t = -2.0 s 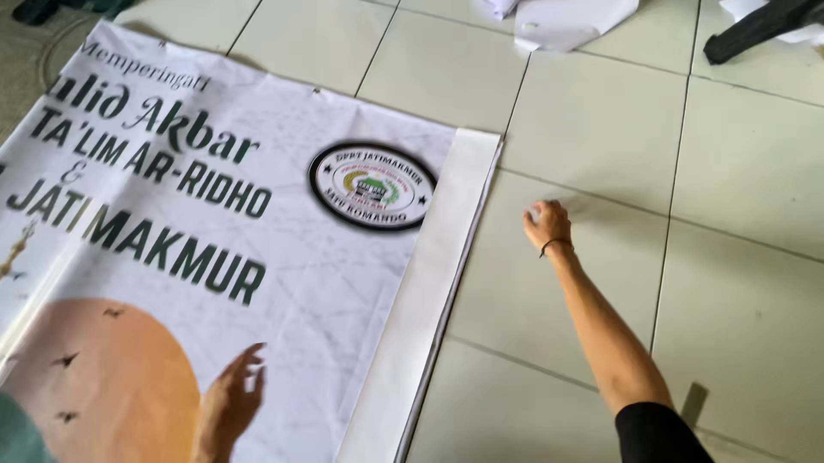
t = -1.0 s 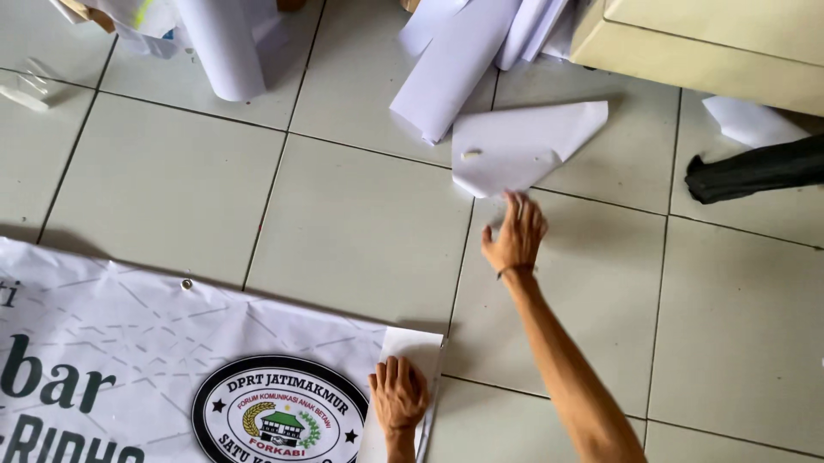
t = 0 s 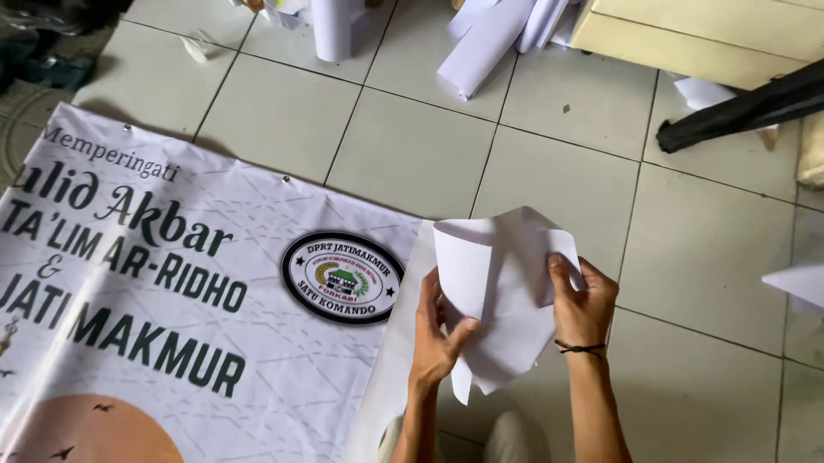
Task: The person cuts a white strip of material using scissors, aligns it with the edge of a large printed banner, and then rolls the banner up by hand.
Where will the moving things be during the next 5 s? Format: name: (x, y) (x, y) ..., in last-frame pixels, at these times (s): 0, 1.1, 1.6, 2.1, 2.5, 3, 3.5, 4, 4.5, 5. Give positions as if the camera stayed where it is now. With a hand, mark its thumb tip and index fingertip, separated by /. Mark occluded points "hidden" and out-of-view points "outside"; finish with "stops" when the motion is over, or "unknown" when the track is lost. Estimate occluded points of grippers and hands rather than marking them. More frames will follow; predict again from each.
white paper sheet: (505, 296) outside outside outside outside outside outside outside outside outside
left hand: (482, 326)/(449, 270) outside outside outside outside outside outside outside outside outside
right hand: (556, 272)/(552, 281) outside outside outside outside outside outside outside outside outside

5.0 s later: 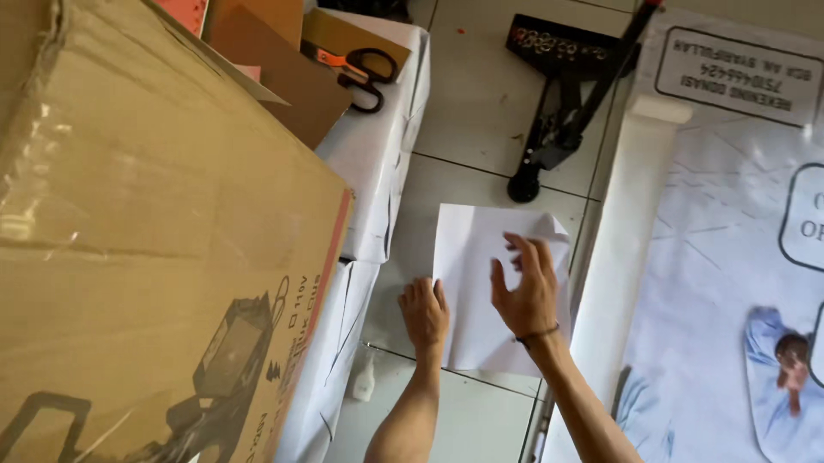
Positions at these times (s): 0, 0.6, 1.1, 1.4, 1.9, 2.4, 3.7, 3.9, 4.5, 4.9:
white paper sheet: (487, 283) (518, 283) (501, 290) (499, 299) (501, 298) (493, 296) (489, 304) (489, 301) (481, 311) (473, 324)
black-handled scissors: (350, 72) (356, 68) (536, 325) outside (465, 439) (461, 425) stops
left hand: (441, 289)/(435, 298) (440, 290)/(437, 301) (443, 294)/(434, 295) (448, 303)/(425, 279) (434, 355)/(428, 343) (426, 357)/(427, 352) (447, 399)/(455, 366) (458, 388)/(464, 369) (455, 395)/(456, 402) (454, 416)/(458, 420)
right hand: (500, 268)/(508, 242) (399, 106)/(391, 88) (546, 374)/(536, 351) outside (448, 450)/outside (446, 437)/(447, 457) (444, 432)/(450, 454) (444, 438)/(448, 460) (445, 432)/(452, 457) (451, 436)/(459, 459)

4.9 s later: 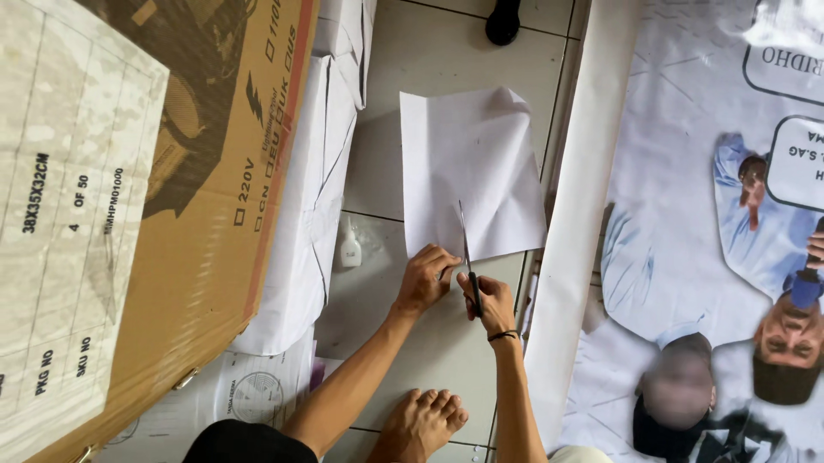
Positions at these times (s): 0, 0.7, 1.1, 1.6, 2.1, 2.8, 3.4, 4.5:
white paper sheet: (469, 175) (478, 193) (478, 196) (476, 194) (476, 193) (472, 194) (505, 191) (505, 191)
short white paper strip: hidden hidden hidden hidden hidden hidden (425, 201) (594, 207)
black-handled scissors: (469, 265) (473, 273) (472, 265) (467, 248) (463, 234) (458, 206) (454, 133) (474, 137)
left hand: (457, 269)/(462, 270) (465, 279)/(468, 272) (463, 263)/(454, 227) (464, 265)/(454, 226) (463, 261)/(454, 225) (458, 264)/(453, 225) (461, 260)/(454, 224) (579, 170)/(587, 156)
right hand: (457, 282)/(467, 306) (460, 291)/(472, 313) (460, 284)/(473, 304) (455, 264)/(469, 286) (451, 249)/(463, 279) (445, 222)/(462, 250) (448, 164)/(467, 166) (607, 244)/(606, 226)

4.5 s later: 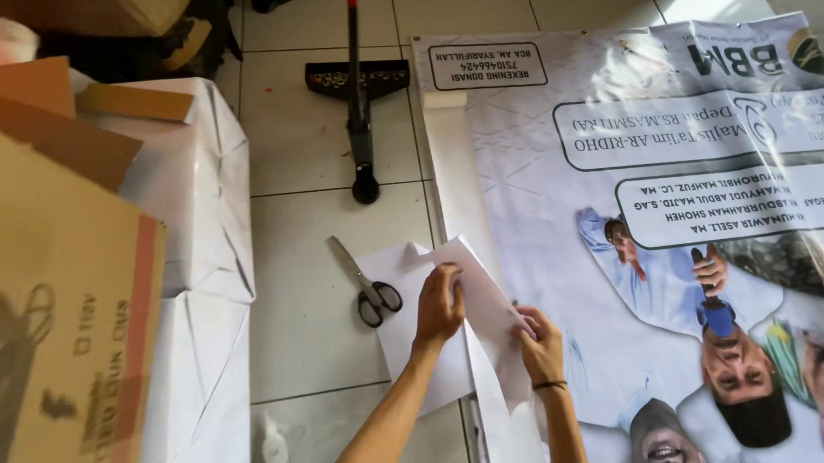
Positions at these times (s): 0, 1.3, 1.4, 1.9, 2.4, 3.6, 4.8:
short white paper strip: (487, 315) (518, 239) (534, 182) (448, 100) (441, 107) (437, 112) (437, 112)
black eyelet press with red handle: (359, 116) (359, 116) (359, 116) (359, 116) (359, 116) (352, 165) (302, 19)
left hand: (456, 291)/(457, 277) (440, 110)/(426, 77) (439, 110)/(427, 78) (426, 90)/(418, 75) (430, 93)/(431, 72) (352, 241)/(377, 222) (351, 127)/(310, 118)
right hand: (517, 342)/(510, 325) (529, 229)/(550, 216) (524, 194)/(545, 178) (437, 104)/(439, 93) (434, 136)/(436, 112) (443, 126)/(446, 106) (443, 136)/(445, 115)

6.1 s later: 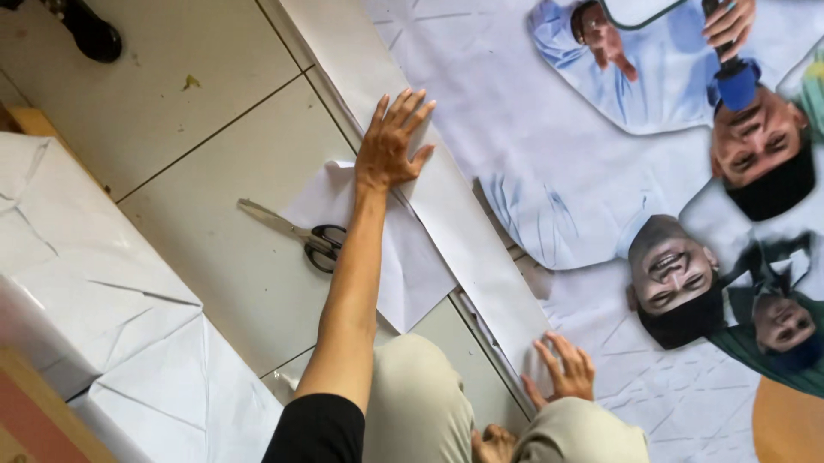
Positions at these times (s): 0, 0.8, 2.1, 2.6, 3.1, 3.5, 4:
white paper sheet: (386, 251) (261, 249) hidden hidden hidden hidden (281, 267)
left hand: (432, 153)/(434, 109) (303, 283)/(254, 259) (517, 393)/(562, 352) (521, 395)/(574, 365) (526, 396)/(576, 366) (524, 396)/(574, 364) (512, 382)/(554, 377)
right hand: (532, 378)/(547, 349) (510, 400)/(536, 365) (553, 454)/(601, 436) outside outside outside outside

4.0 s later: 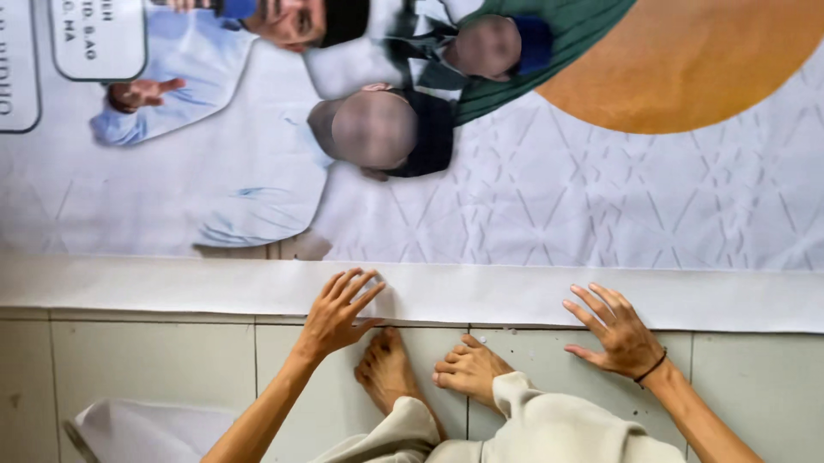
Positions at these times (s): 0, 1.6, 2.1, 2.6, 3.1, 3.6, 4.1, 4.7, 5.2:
large printed banner: (412, 135) (412, 135) (412, 135) (412, 135) (412, 135) (412, 135) (342, 168) (343, 166) (352, 161)
long white paper strip: (431, 293) (431, 293) (431, 293) (431, 293) (431, 293) (431, 293) (346, 282) (348, 275) (360, 279)
left hand: (386, 324)/(388, 290) (160, 306)/(166, 280) (119, 317)/(116, 287) outside (119, 309)/(140, 277) (265, 310)/(287, 275) (194, 310)/(237, 275) (166, 287)/(225, 276) (297, 311)/(333, 269)
right hand: (567, 354)/(568, 309) (414, 341)/(400, 337) (343, 358)/(348, 362) unknown

